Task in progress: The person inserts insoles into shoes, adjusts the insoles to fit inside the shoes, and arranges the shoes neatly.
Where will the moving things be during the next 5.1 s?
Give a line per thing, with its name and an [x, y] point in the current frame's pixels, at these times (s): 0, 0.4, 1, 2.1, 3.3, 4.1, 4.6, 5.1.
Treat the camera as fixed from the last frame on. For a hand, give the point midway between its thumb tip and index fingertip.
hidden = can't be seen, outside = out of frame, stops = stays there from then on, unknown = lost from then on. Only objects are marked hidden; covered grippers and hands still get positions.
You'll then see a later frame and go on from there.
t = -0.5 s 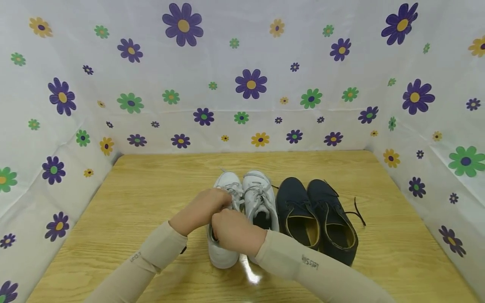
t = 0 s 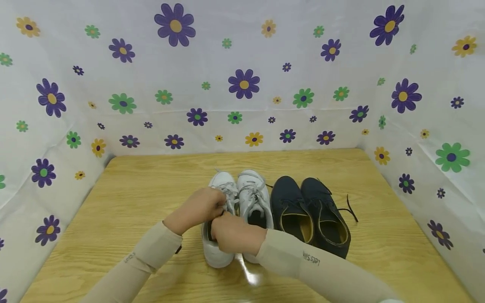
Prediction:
white shoelace: [230, 194] [230, 194] [230, 194] [220, 198] [217, 187] [221, 197] stops
white shoelace: [254, 192] [254, 192] [254, 192] [254, 192] [254, 192] [253, 187] [252, 183] [252, 172]
left hand: [212, 203] [213, 204] [213, 203] [202, 191] [201, 177] [235, 170] [237, 175] [235, 175]
right hand: [216, 235] [211, 246] [219, 245] [236, 190] [229, 161] [253, 180] [254, 166] [245, 143]

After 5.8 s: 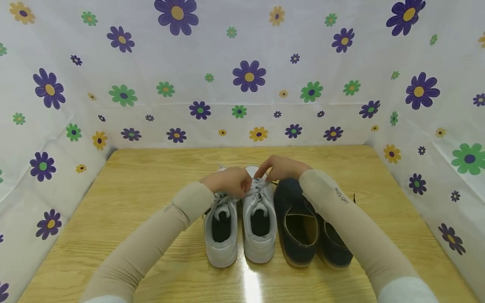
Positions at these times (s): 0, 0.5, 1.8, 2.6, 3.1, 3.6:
white shoelace: [257, 185] [258, 188] [257, 177] [258, 180] [258, 198] [258, 198]
black shoelace: [355, 199] [355, 199] [346, 195] [323, 166] [302, 171] [302, 171]
left hand: [239, 187] [240, 186] [247, 160] [241, 161] [200, 206] [195, 189]
right hand: [253, 177] [252, 184] [334, 196] [308, 164] [243, 185] [231, 174]

